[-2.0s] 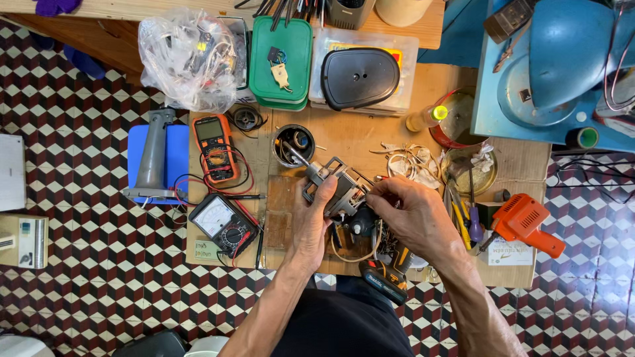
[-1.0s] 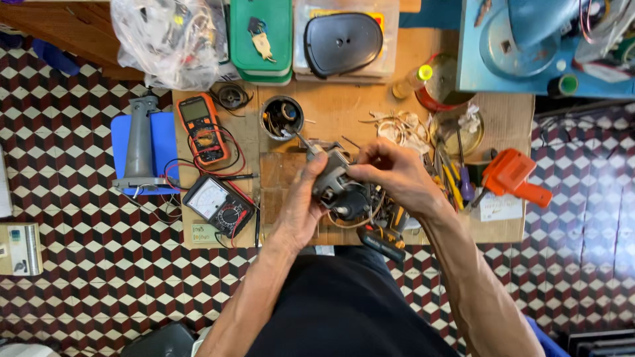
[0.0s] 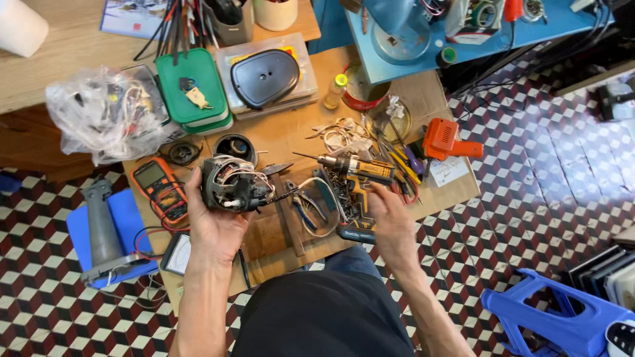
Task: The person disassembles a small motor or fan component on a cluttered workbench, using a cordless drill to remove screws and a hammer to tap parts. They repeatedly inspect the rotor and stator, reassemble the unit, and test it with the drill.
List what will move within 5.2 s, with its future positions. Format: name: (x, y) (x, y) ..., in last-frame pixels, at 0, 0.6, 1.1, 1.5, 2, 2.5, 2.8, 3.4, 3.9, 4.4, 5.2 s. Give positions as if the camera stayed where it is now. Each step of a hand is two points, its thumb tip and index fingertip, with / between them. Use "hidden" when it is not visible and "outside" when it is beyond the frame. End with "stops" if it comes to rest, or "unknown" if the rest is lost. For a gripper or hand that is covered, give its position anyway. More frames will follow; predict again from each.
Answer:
small electric fan motor: (234, 184) (272, 170) (272, 182) (290, 156) (311, 152) (310, 151) (309, 151) (305, 143) (304, 138) (308, 139) (315, 147)
yellow and black cordless drill: (361, 178) (361, 178) (390, 161) (455, 157) (434, 153) (425, 151) (420, 157) (428, 161) (433, 167) (438, 178) (434, 194)
left hand: (192, 169)/(224, 160) (237, 152)/(256, 143) (234, 171)/(259, 168) (270, 142)/(269, 142) (285, 128)/(304, 136) (287, 129)/(303, 136) (285, 129)/(303, 136) (286, 124)/(299, 127) (292, 121)/(295, 120) (298, 122)/(291, 124) (299, 126)/(309, 128)
right hand: (372, 196)/(372, 184) (410, 165)/(406, 165) (349, 188)/(346, 191) (425, 191)/(424, 185) (404, 203)/(404, 197) (402, 202)/(400, 196) (400, 202)/(399, 200) (400, 200)/(396, 193) (401, 198)/(399, 189) (404, 200)/(401, 190) (390, 210)/(384, 201)

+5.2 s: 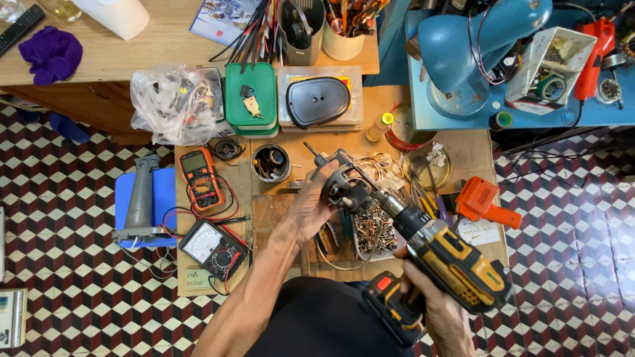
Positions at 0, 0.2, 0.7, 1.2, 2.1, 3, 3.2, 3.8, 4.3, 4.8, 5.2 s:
small electric fan motor: (343, 184) (338, 188) (248, 192) (246, 206) (300, 229) (295, 230) (295, 227) (299, 227) (319, 216) (330, 217) (330, 218)
yellow and black cordless drill: (449, 266) (457, 266) (474, 289) (428, 245) (428, 238) stops
left hand: (332, 163)/(343, 164) (327, 165)/(336, 167) (214, 177)/(235, 173) (209, 194)/(231, 191) (269, 219)/(286, 220) (267, 218)/(282, 220) (267, 216)/(284, 219) (279, 219)/(304, 231) (297, 212)/(323, 225) (305, 216)/(333, 229) (307, 217)/(333, 232)
right hand: (404, 264)/(400, 252) (426, 274)/(436, 257) (456, 285)/(458, 273) (416, 248)/(412, 241) (415, 249)/(415, 245) (387, 237)/(386, 229) (394, 235)/(390, 227) (396, 237)/(390, 235) (371, 239)/(372, 230) (353, 233)/(355, 226) (351, 230)/(356, 224)

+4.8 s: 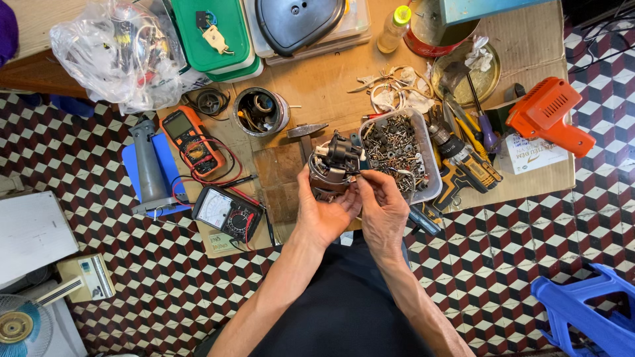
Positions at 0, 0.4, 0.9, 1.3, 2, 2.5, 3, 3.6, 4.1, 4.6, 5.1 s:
small electric fan motor: (334, 164) (330, 167) (316, 172) (307, 183) (278, 187) (262, 196) (237, 201) (153, 239) stops
yellow and black cordless drill: (462, 167) (462, 167) (462, 167) (462, 167) (463, 165) (526, 222) (434, 224) (421, 230) (439, 226) (426, 228) (412, 218)
open tin can of parts: (261, 111) (261, 111) (261, 111) (261, 111) (261, 111) (261, 111) (261, 111) (261, 111) (255, 115) (218, 184) (263, 209)
left hand: (305, 166)/(342, 173) (306, 167)/(343, 175) (308, 162)/(345, 167) (308, 153)/(346, 161) (286, 139)/(309, 161) (284, 146)/(293, 175) (283, 163)/(283, 180) (279, 127)/(233, 79) (274, 140)/(246, 85) (248, 200)/(203, 160) (297, 223)/(264, 184)
right hand: (361, 182)/(364, 173) (358, 179)/(364, 172) (359, 192)/(359, 172) (363, 208)/(358, 188) (442, 183)/(451, 180) (485, 236)/(504, 227) (412, 240)/(412, 218) (396, 241)/(401, 221) (413, 236)/(424, 215) (399, 236)/(404, 218) (385, 227)/(392, 208)

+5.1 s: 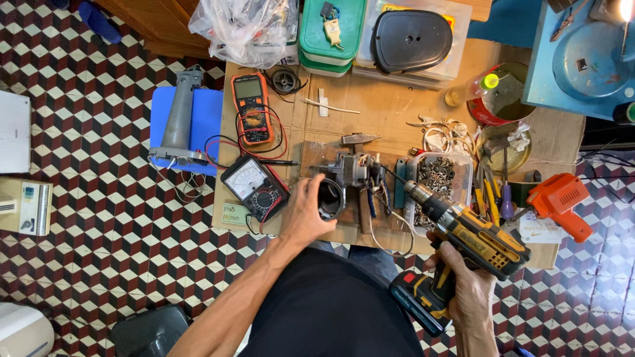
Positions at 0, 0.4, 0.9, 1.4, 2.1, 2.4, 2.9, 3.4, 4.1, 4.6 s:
small electric fan motor: (355, 171) (355, 171) (389, 138) (461, 168) (327, 224) (311, 234) (302, 264) (288, 275) (286, 259) (312, 219)
yellow and black cordless drill: (470, 246) (503, 263) (518, 280) (531, 296) (485, 291) (449, 250) (433, 201) (437, 192) (419, 169) (452, 140)
open tin can of parts: (324, 197) (341, 192) (344, 194) (344, 194) hidden hidden hidden hidden hidden hidden
left hand: (335, 224)/(323, 176) (351, 224)/(338, 166) (362, 170)/(351, 125) (383, 179)/(365, 125) (345, 217)/(337, 167) (353, 214)/(334, 163) (347, 199)/(331, 187) (344, 198)/(335, 192) (360, 203)/(326, 175) (376, 196)/(336, 148)
right hand: (445, 247)/(449, 233) (477, 263)/(479, 253) (486, 278)/(488, 266) (501, 288)/(513, 271) (453, 310)/(460, 272) (430, 284)/(429, 261) (418, 239)/(418, 215) (422, 233)/(422, 211) (412, 213)/(403, 179) (431, 193)/(439, 183)

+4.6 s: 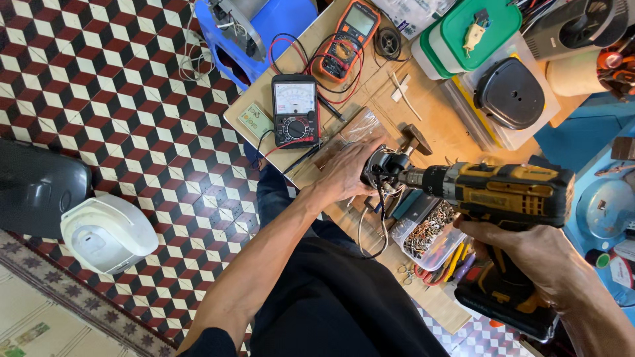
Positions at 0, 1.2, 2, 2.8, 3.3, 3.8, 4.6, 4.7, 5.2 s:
small electric fan motor: (385, 169) (387, 168) (388, 166) (384, 168) (382, 165) (382, 174) (378, 179) (378, 180) (441, 224)
yellow and black cordless drill: (501, 198) (497, 197) (498, 205) (484, 199) (477, 200) (460, 200) (455, 302) (449, 286) (454, 282)
left hand: (375, 198)/(380, 137) (372, 198)/(380, 142) (374, 199)/(379, 144) (370, 199)/(381, 144) (373, 196)/(378, 144) (370, 200)/(380, 150) (359, 205)/(395, 151) (363, 203)/(390, 154) (425, 244)/(464, 197)
right hand: (460, 224)/(466, 221) (464, 222)/(471, 220) (462, 228)/(469, 228) (455, 224)/(460, 222) (460, 229)/(465, 226) (458, 229)/(466, 205) (449, 294)/(449, 284) (443, 278)/(440, 270) (457, 282)/(445, 264)

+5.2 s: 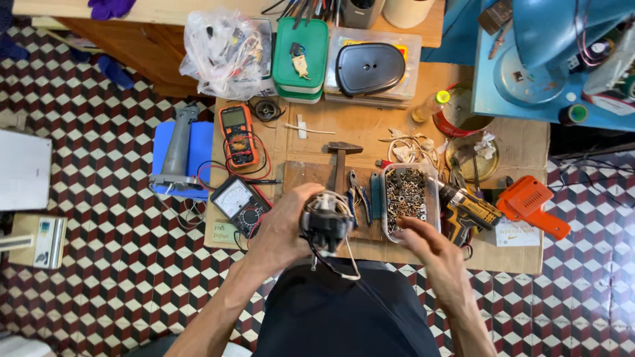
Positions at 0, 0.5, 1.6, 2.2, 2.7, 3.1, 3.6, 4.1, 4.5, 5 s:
small electric fan motor: (325, 220) (420, 191) (445, 158) (448, 157) (447, 156) (448, 158) (448, 161) (441, 146) (426, 139) (383, 158)
left hand: (334, 242)/(319, 191) (391, 207)/(430, 157) (472, 183)/(447, 114) (474, 182)/(453, 109) (473, 183)/(454, 110) (472, 184)/(453, 110) (474, 187)/(452, 113) (466, 157)/(440, 114) (425, 110)/(415, 130) (387, 165)/(377, 168)
right hand: (411, 236)/(407, 221) (414, 207)/(429, 186) (461, 168)/(437, 155) (463, 166)/(436, 155) (463, 167)/(435, 155) (463, 169)/(434, 155) (462, 172)/(433, 156) (465, 164)/(438, 155) (441, 158)/(423, 148) (387, 175)/(390, 166)

